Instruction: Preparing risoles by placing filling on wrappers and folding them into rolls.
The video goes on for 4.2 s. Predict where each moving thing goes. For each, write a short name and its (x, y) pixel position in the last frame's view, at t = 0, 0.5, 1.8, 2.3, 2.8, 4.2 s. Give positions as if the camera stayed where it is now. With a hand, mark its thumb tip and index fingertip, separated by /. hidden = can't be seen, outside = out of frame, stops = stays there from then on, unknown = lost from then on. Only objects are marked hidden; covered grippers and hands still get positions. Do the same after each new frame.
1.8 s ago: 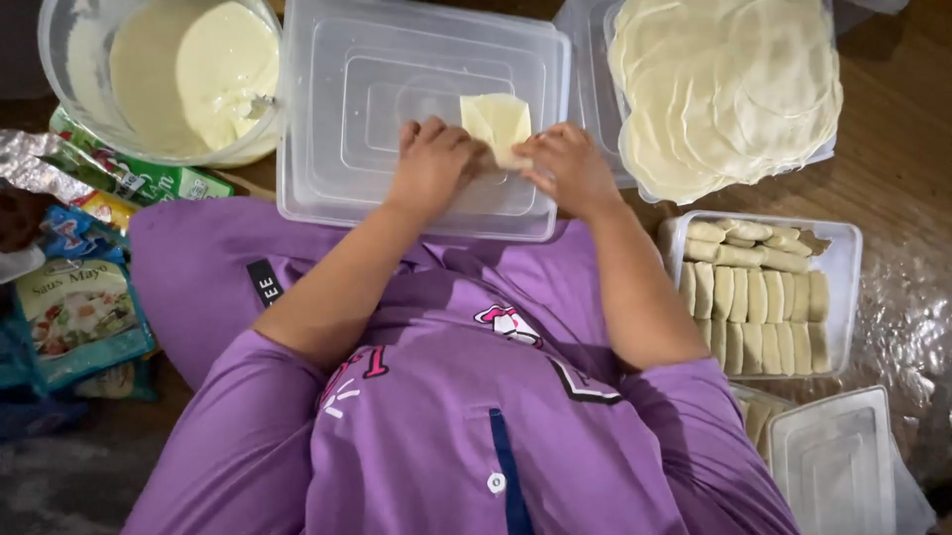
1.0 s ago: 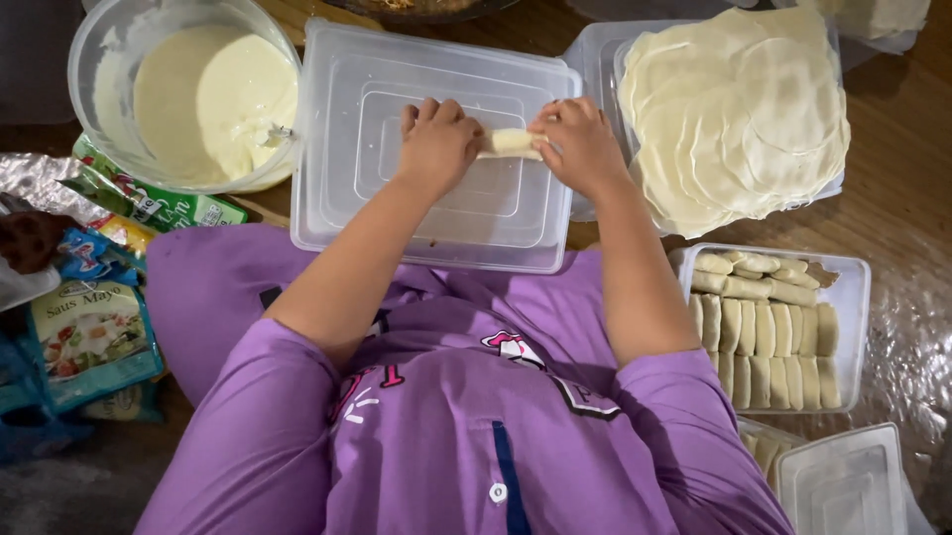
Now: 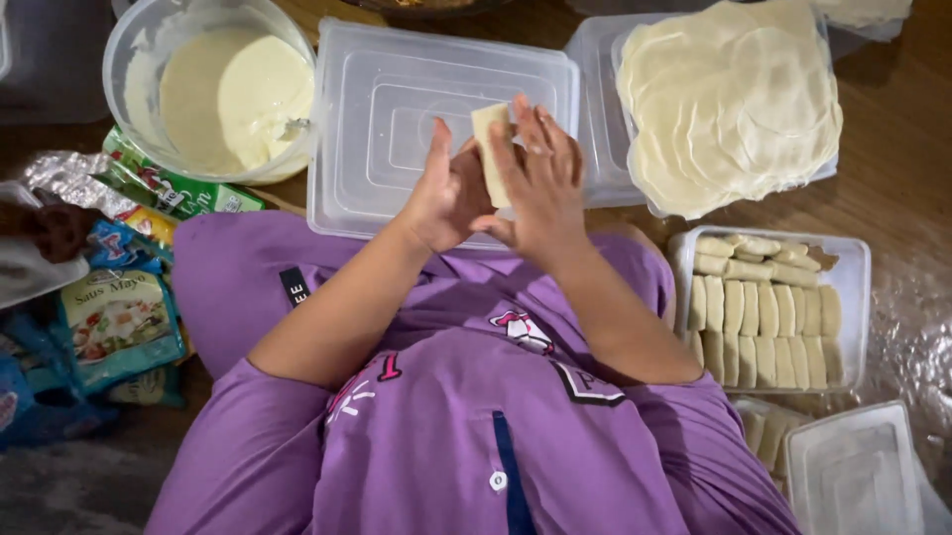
pale rolled risole: (495, 155) (631, 190) hidden hidden hidden hidden
round pale wrapper made into a risole: hidden hidden hidden hidden (794, 92) (450, 331)
left hand: (430, 122)/(517, 131) (581, 234)/(613, 245) (275, 179)/(329, 173) (227, 210)/(296, 210) (235, 209)/(302, 208) (414, 347)/(416, 326)
right hand: (474, 221)/(492, 124) (662, 186)/(633, 158) (787, 117)/(798, 122) unknown

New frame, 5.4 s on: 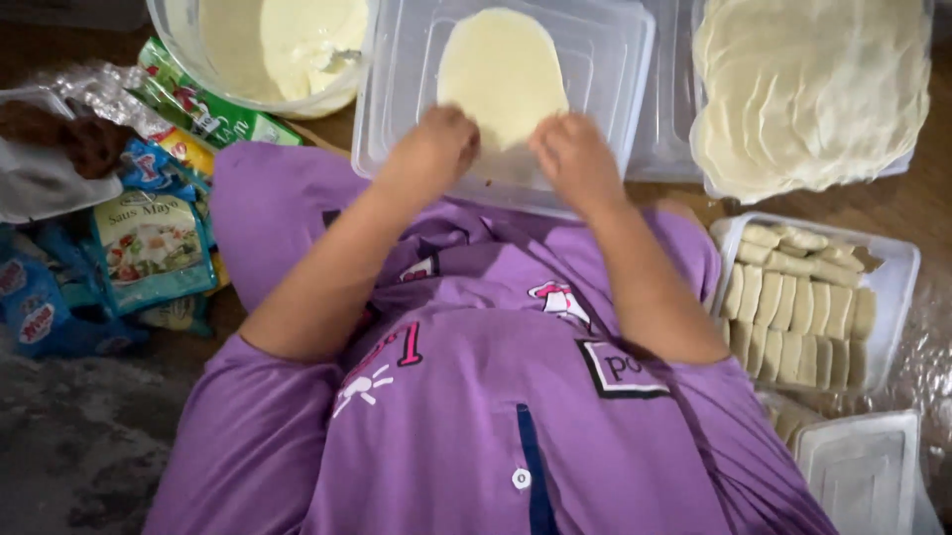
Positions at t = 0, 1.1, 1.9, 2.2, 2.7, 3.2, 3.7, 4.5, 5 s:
pinch of orange shredded filling: hidden hidden hidden outside outside (490, 48) (500, 121) (491, 118) (506, 118)
left hand: (476, 144)/(473, 141) (326, 80)/(308, 68) outside outside outside (430, 34)/(420, 4) (482, 127)/(483, 113) (481, 127)/(472, 107) (478, 130)/(480, 99)
right hand: (536, 149)/(542, 145) (610, 150)/(612, 143) outside outside outside (495, 67)/(505, 45) (505, 137)/(507, 122) (504, 124)/(502, 110) (504, 138)/(508, 105)

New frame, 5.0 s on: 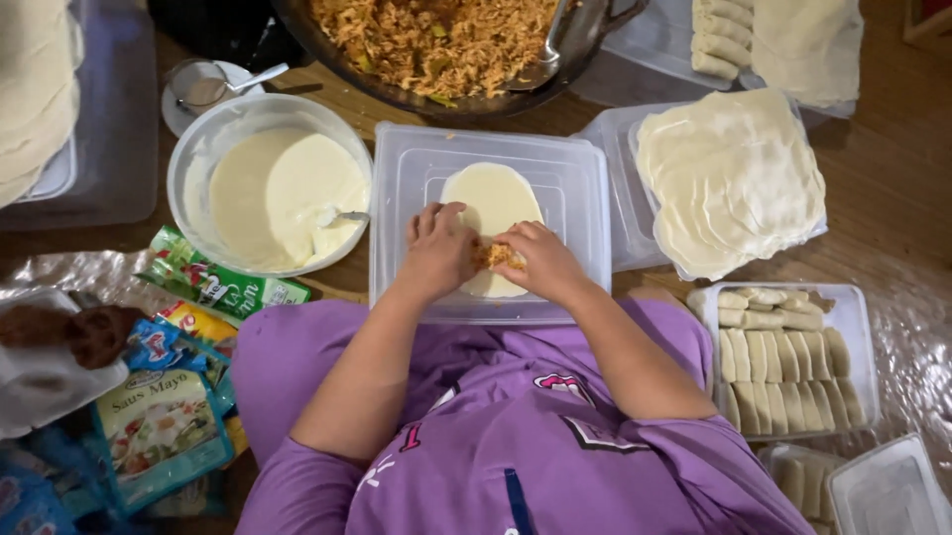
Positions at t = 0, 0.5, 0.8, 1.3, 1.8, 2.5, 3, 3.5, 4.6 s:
white foam takeaway box with brown snacks: (52, 357) (52, 357) (52, 357) (52, 357) (52, 357) outside (4, 379) outside (105, 336)
left hand: (476, 268)/(473, 242) (486, 262)/(480, 235) (483, 271)/(481, 239) (467, 252)/(454, 234) (337, 291)/(317, 297) (16, 426)/outside (156, 375)/(143, 390) (105, 394)/(102, 392) (106, 294)/(63, 278)
right hand: (500, 271)/(498, 244) (518, 255)/(504, 238) (521, 251)/(515, 240) (517, 247)/(508, 234) (518, 249)/(505, 235) (520, 246)/(509, 232) (524, 244)/(518, 233) (520, 241)/(514, 231) (436, 191)/(427, 185)

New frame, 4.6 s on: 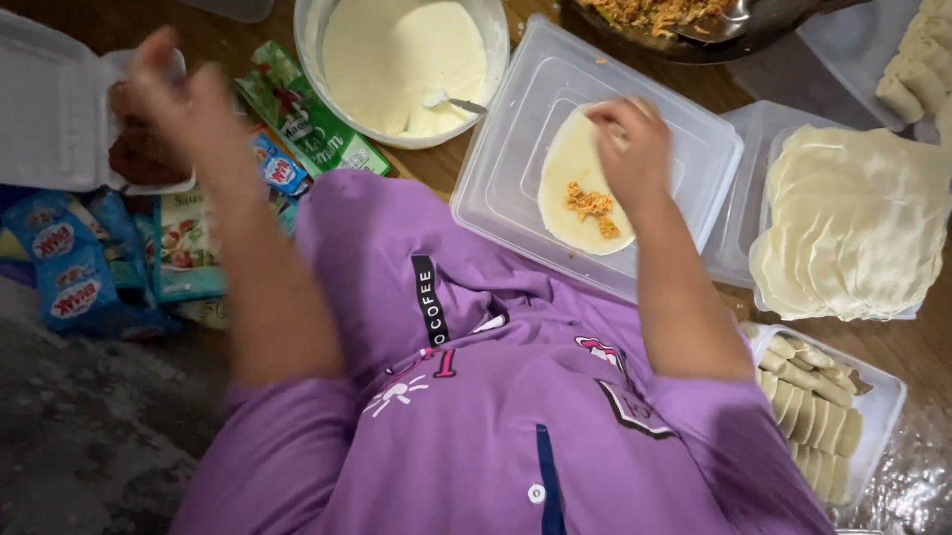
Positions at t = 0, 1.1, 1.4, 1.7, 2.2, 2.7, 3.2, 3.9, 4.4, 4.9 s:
pinch of orange shredded filling: (592, 207) (592, 207) (592, 207) (592, 207) (592, 207) (592, 207) (592, 207) (615, 213) stops
small metal spoon: (455, 103) (398, 121) (439, 129) (622, 176) (677, 223) (510, 118) (447, 121) stops
left hand: (215, 84)/(180, 45) (293, 68)/(262, 53) (302, 76)/(277, 62) (314, 70)/(300, 62) (317, 80)/(303, 66) (323, 82)/(300, 65) (331, 73)/(310, 56) (620, 223)/(619, 214) (614, 218)/(613, 208) (595, 170)/(587, 163)
right hand: (596, 128)/(590, 118) (427, 124)/(423, 131) (478, 145)/(470, 139) (657, 211)/(655, 200) (711, 259)/(712, 245) (554, 146)/(551, 136) (626, 191)/(628, 181) (640, 232)/(643, 220) (642, 227)/(643, 221) (633, 224)/(636, 217)

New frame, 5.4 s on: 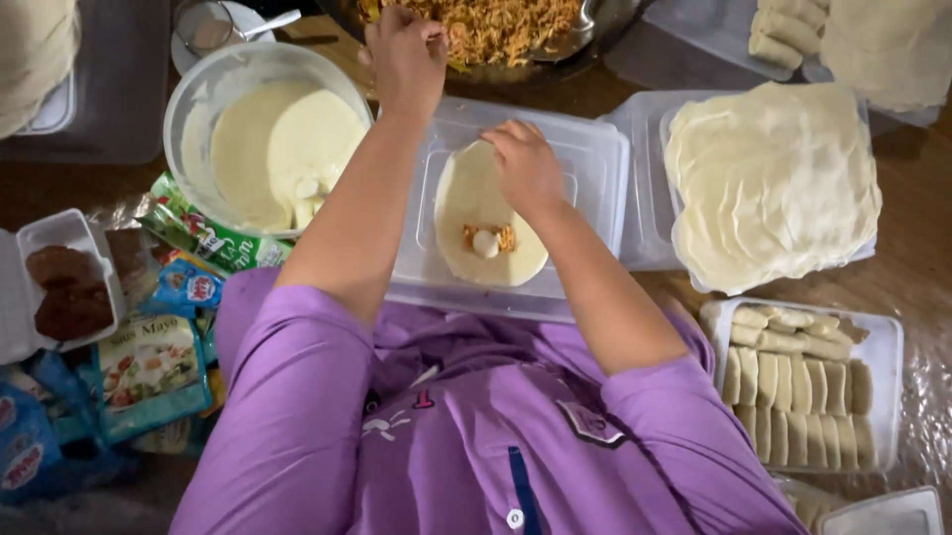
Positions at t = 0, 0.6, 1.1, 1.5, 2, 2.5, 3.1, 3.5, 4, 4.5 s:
pinch of orange shredded filling: (489, 239) (489, 239) (493, 257) (501, 255) (502, 258) (502, 258) (502, 258) hidden hidden hidden
left hand: (440, 47)/(439, 36) (436, 238)/(445, 223) (462, 260)/(475, 250) (462, 273)/(474, 250) (472, 278)/(470, 270) (474, 273)/(474, 261) (479, 273)/(473, 264) (472, 241)/(466, 233) (462, 245)/(456, 232) (455, 251)/(462, 242)
right hand: (500, 154)/(486, 140) (479, 157)/(485, 160) (516, 260)/(518, 254) (533, 254)/(528, 249) (509, 304)/(505, 294) (516, 289)/(509, 285) (510, 291)/(514, 280) (527, 246)/(527, 239) (479, 263)/(475, 244) (539, 263)/(527, 242)

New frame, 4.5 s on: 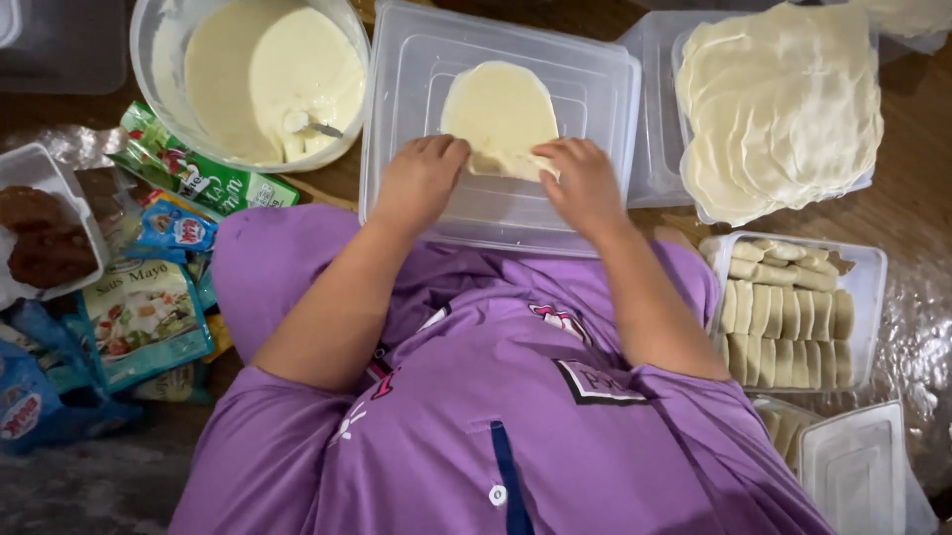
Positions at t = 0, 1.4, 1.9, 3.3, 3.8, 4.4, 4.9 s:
round pale wrapper made into a risole: (498, 122) (511, 97) (511, 76) (547, 160) (583, 232) (827, 321) (788, 279)
left hand: (456, 160)/(463, 151) (497, 140)/(492, 115) (493, 94)/(492, 71) (499, 105)/(573, 131) (555, 204)/(641, 223) (538, 262)/(551, 254) (274, 206)/(333, 198)
right hand: (542, 177)/(530, 154) (523, 142)/(523, 125) (535, 96)/(528, 85) (575, 151)/(576, 93) (568, 296)/(630, 233) (806, 323)/(832, 317) (813, 286)/(834, 273)

